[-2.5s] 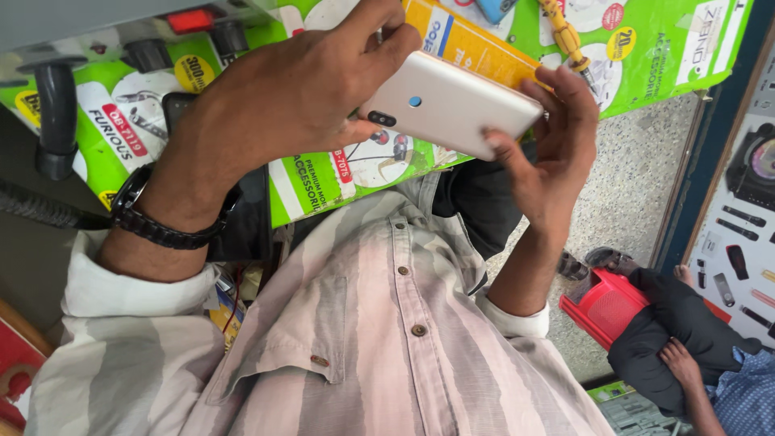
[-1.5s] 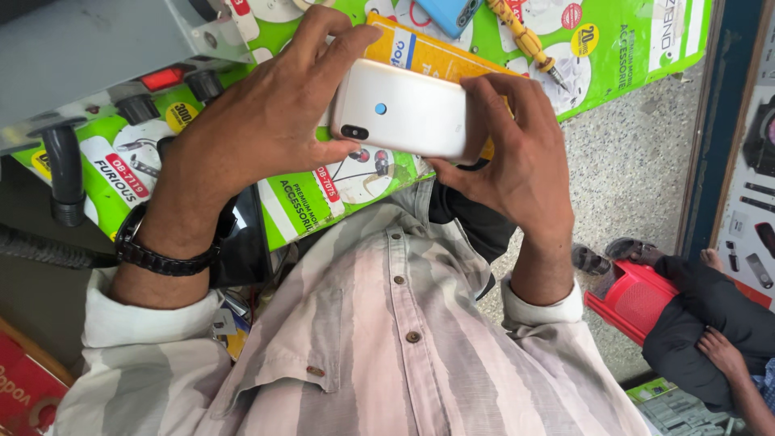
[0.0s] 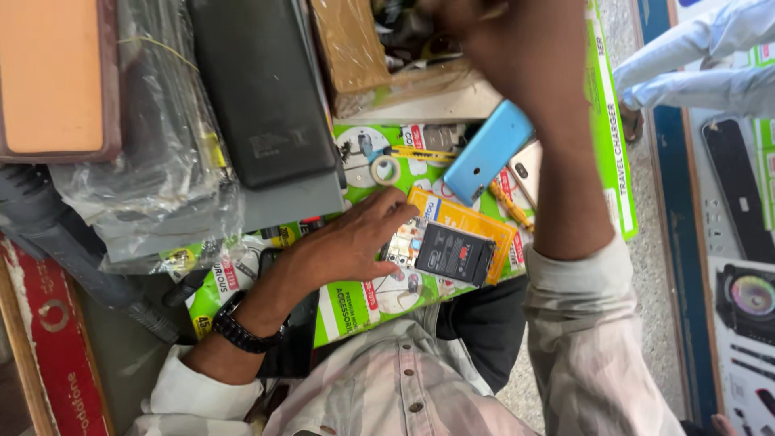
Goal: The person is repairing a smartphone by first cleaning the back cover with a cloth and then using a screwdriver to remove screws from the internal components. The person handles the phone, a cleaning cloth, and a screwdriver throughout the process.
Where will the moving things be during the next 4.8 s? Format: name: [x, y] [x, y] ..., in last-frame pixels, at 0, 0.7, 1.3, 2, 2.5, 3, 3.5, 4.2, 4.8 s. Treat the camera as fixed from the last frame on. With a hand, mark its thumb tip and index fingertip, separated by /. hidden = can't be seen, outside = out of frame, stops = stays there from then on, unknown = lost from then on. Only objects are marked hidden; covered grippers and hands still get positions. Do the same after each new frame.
opened smartphone with black battery: [442, 252] [455, 227] [455, 228] [440, 263] [430, 263] [428, 259] [424, 261] stops
yellow screwdriver: [511, 207] [511, 207] [511, 207] [511, 207] [511, 207] [511, 207] [496, 211] [484, 259] [489, 270]
taped cardboard box: hidden [444, 25] [446, 32] [430, 81] [430, 81] hidden hidden hidden hidden
left hand: [394, 273]/[415, 214] [411, 256]/[428, 195] [410, 253]/[429, 196] [396, 281]/[421, 223] [385, 286]/[403, 227] [386, 286]/[403, 223] [379, 285]/[396, 225] [384, 281]/[397, 255] [389, 283]/[399, 255]

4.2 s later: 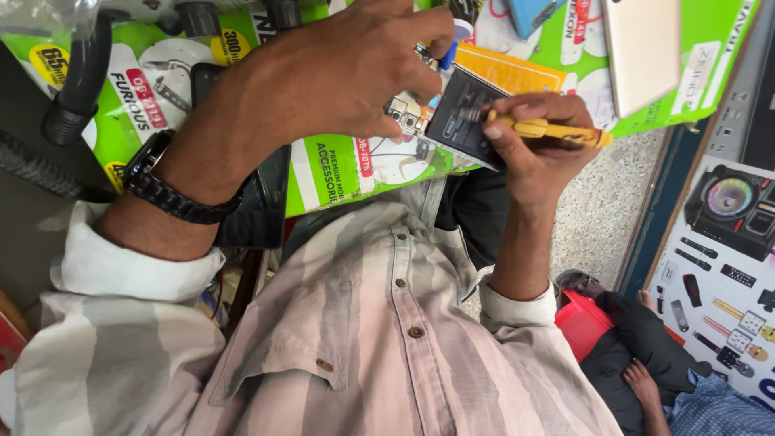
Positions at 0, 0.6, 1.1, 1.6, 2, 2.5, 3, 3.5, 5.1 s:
opened smartphone with black battery: [455, 114] [459, 114] [458, 114] [459, 115] [459, 115] [458, 115] [457, 114] [459, 115] [471, 111]
yellow screwdriver: [540, 128] [537, 146] [537, 145] [539, 147] [538, 146] [539, 146] [540, 145] [541, 146] [709, 121]
left hand: [392, 142]/[421, 102] [401, 146]/[427, 102] [402, 146]/[430, 104] [402, 146]/[431, 103] [401, 145]/[431, 104] [400, 146]/[430, 102] [402, 145]/[427, 102] [403, 146]/[427, 103] [408, 133]/[431, 88]
right hand: [492, 117]/[530, 107] [493, 124]/[528, 128] [494, 123]/[529, 126] [494, 123]/[529, 126] [495, 121]/[529, 125] [492, 121]/[528, 124] [493, 121]/[527, 125] [494, 120]/[530, 123] [680, 122]/[683, 122]

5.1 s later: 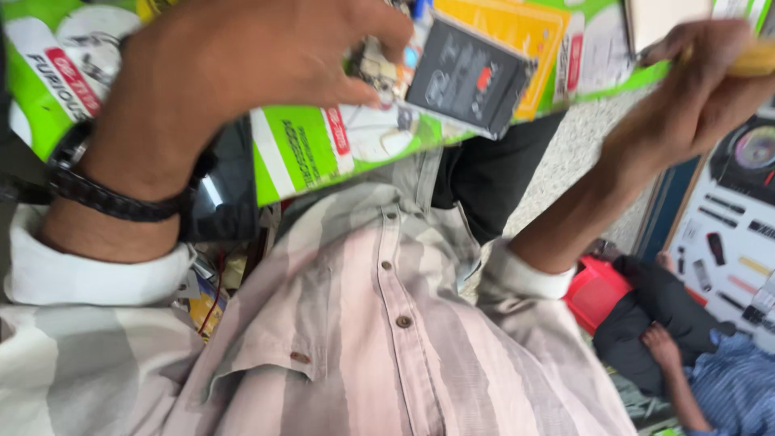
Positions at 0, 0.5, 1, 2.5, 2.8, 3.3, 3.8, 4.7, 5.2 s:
opened smartphone with black battery: [448, 73] [425, 10] outside [494, 61] [494, 62] [487, 64] [518, 63] [498, 85] [503, 97]
yellow screwdriver: [739, 58] hidden hidden outside outside outside outside [672, 4] [665, 113]
right hand: [702, 62]/[706, 62] [728, 144]/[734, 135] unknown

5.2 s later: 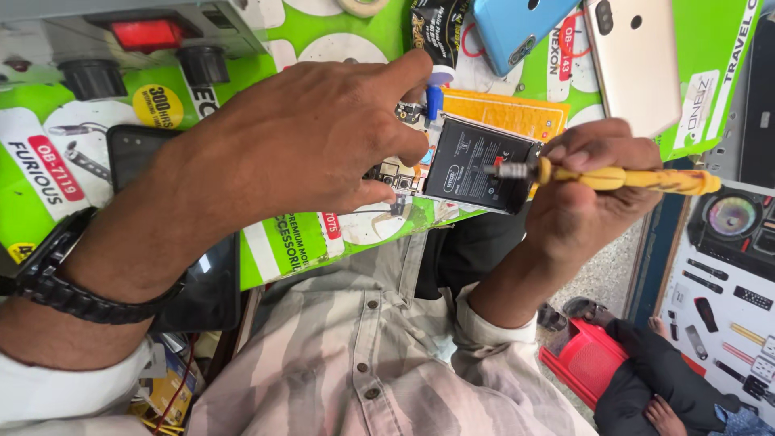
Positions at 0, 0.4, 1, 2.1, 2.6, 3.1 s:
opened smartphone with black battery: [463, 163] [456, 160] [449, 163] stops
yellow screwdriver: [602, 178] [573, 202] [567, 194] [576, 189] stops
left hand: [381, 203]/[396, 161] [378, 201]/[411, 155] [380, 172]/[390, 164] [434, 135]/[422, 106] [429, 129]/[422, 102] [430, 125]/[423, 96]
right hand: [574, 189]/[590, 159] [497, 166]/[527, 163] [476, 166]/[498, 170] [474, 164]/[501, 163] [475, 161]/[502, 160] [475, 158]/[502, 156]

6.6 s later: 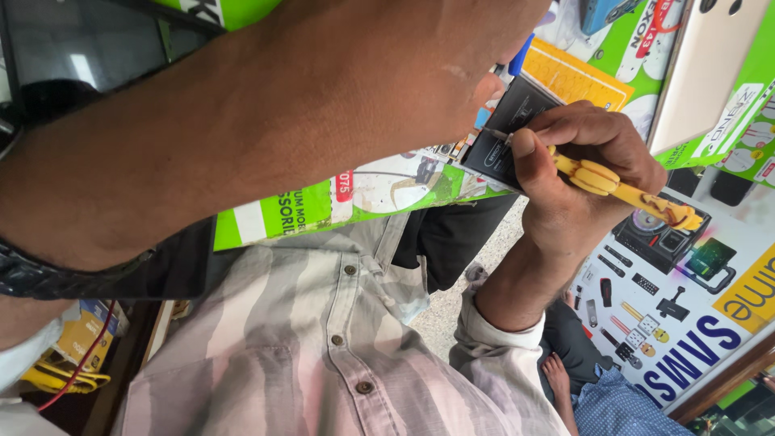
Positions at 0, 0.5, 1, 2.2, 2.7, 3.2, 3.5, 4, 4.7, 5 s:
opened smartphone with black battery: hidden hidden hidden [510, 130] [513, 128] [508, 129] [509, 129] [511, 124] [515, 97] [515, 100]
yellow screwdriver: [599, 180] [602, 181] [607, 180] [608, 184] [609, 185] [608, 182] [615, 182] [609, 192] [595, 184] [592, 186]
right hand: [524, 130]/[554, 132] [526, 130]/[555, 134] [533, 128]/[564, 132] [529, 133]/[562, 138] [534, 133]/[563, 137] [534, 130]/[563, 136] [535, 134]/[564, 140] [530, 146]/[561, 151] [511, 142]/[539, 144] [510, 141]/[539, 144]

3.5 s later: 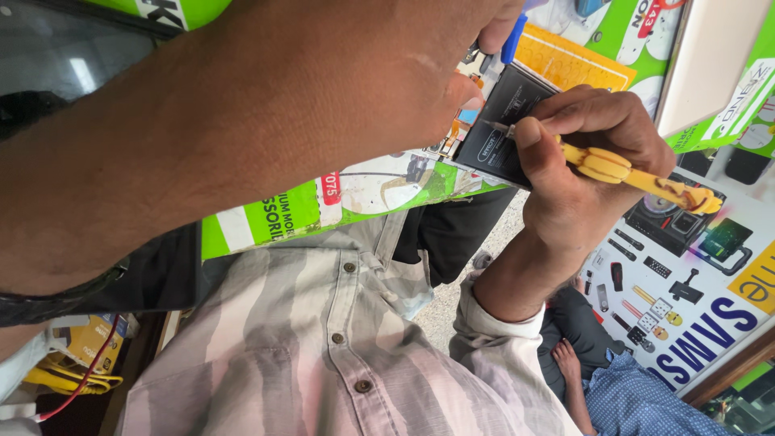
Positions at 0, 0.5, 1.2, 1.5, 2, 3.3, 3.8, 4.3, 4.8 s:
opened smartphone with black battery: [490, 119] [489, 114] [494, 84] [494, 87] [499, 105] [500, 115] [496, 112] [490, 125] [476, 134]
yellow screwdriver: [609, 167] [602, 178] [586, 170] [584, 173] [587, 185] [607, 173] [623, 169] [666, 92] [644, 80]
left hand: [468, 94]/[487, 19] [466, 98]/[478, 30] [459, 76]/[471, 12] [466, 86]/[471, 23] [469, 82]/[478, 38] [462, 63]/[482, 37] [478, 75]/[475, 38] [469, 59]/[471, 42] [470, 78]/[469, 44]
right hand: [523, 120]/[554, 125] [518, 134]/[551, 137] [498, 131]/[528, 131] [496, 130]/[528, 132] [499, 135]/[525, 147] [531, 123]/[555, 132] [562, 120]/[557, 120] [590, 99]/outside [532, 91]/outside

